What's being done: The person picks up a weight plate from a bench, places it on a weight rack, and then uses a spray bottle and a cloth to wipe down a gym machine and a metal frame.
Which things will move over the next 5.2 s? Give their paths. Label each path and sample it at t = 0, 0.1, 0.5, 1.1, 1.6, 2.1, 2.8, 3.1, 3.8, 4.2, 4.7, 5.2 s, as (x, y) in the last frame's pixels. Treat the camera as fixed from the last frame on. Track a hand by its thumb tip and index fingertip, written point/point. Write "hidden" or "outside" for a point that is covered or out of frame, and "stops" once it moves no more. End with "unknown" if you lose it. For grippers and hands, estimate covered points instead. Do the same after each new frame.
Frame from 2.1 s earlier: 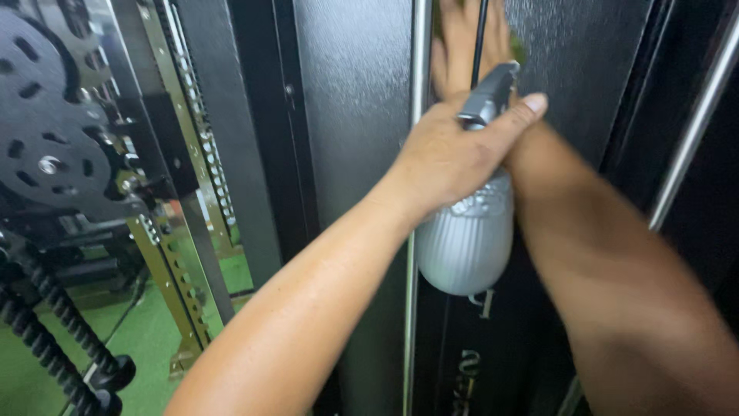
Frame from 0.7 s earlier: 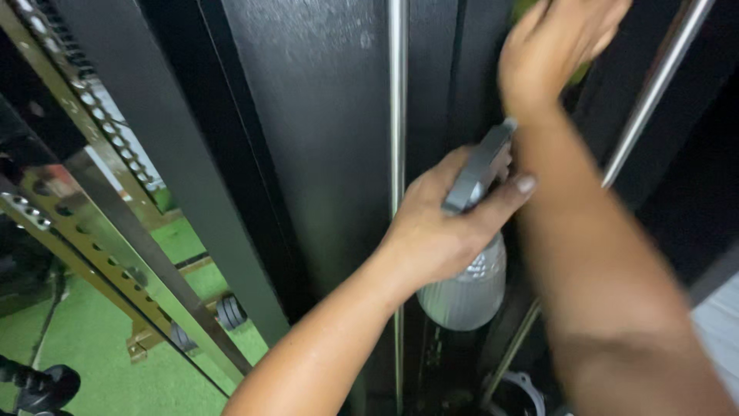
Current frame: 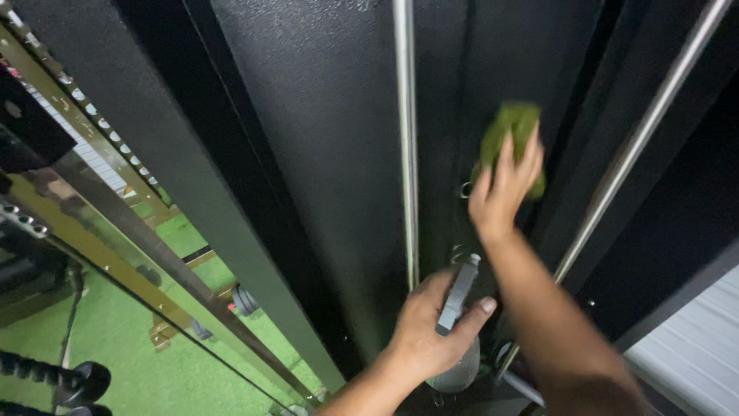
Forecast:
translucent spray bottle with gray trigger: (455, 335) (449, 332) (444, 337) (445, 342) (457, 367) (493, 358) (626, 224) (720, 129) (732, 12) (699, 59) (662, 80) (683, 179)
green cleaning cloth: (512, 144) (504, 96) (451, 245) (528, 84) (460, 282) (590, 226) outside outside outside outside outside (679, 122)
left hand: (489, 305)/(470, 276) (482, 302)/(461, 273) (474, 307)/(459, 281) (475, 311)/(462, 282) (492, 334)/(488, 306) (533, 329)/(527, 296) (715, 154)/(654, 130) outside outside outside outside outside
right hand: (487, 169)/(504, 137) (476, 131)/(487, 96) (432, 265)/(424, 244) (504, 125)/(533, 79) (492, 297)/(507, 265) (571, 253)/(622, 231) outside outside outside outside outside (629, 96)/(668, 63)

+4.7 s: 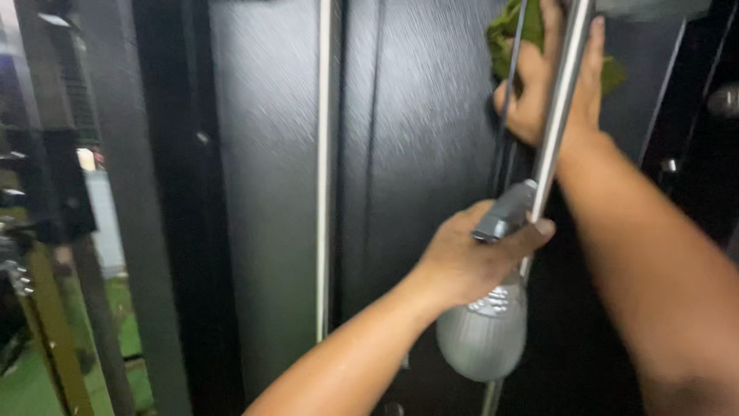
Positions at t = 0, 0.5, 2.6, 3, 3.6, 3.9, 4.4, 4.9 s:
translucent spray bottle with gray trigger: (487, 298) (521, 381) (557, 409) outside outside outside outside outside
green cleaning cloth: (537, 49) (560, 334) (535, 267) outside (615, 354) outside (715, 350) outside
left hand: (553, 230)/(530, 245) (590, 320)/(567, 319) (611, 343)/(594, 342) (609, 408)/(603, 398) outside outside outside outside
right hand: (506, 94)/(519, 54) (520, 302)/(547, 285) (570, 244)/(586, 223) (683, 128)/(702, 139) (577, 369)/(598, 335) outside (649, 371)/(643, 344) outside

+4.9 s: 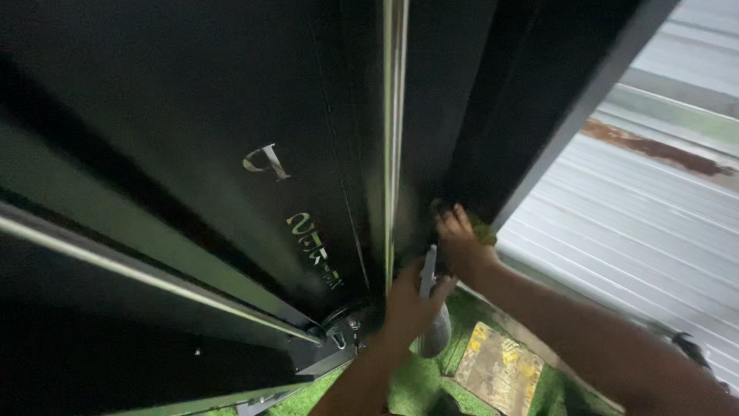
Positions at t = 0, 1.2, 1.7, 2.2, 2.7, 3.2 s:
translucent spray bottle with gray trigger: (432, 314) (478, 281) (586, 132) (617, 15) (633, 1) hidden
green cleaning cloth: (468, 223) outside hidden hidden outside hidden
left hand: (449, 281)/(431, 264) (528, 229)/(499, 191) outside unknown
right hand: (450, 251)/(443, 220) outside unknown

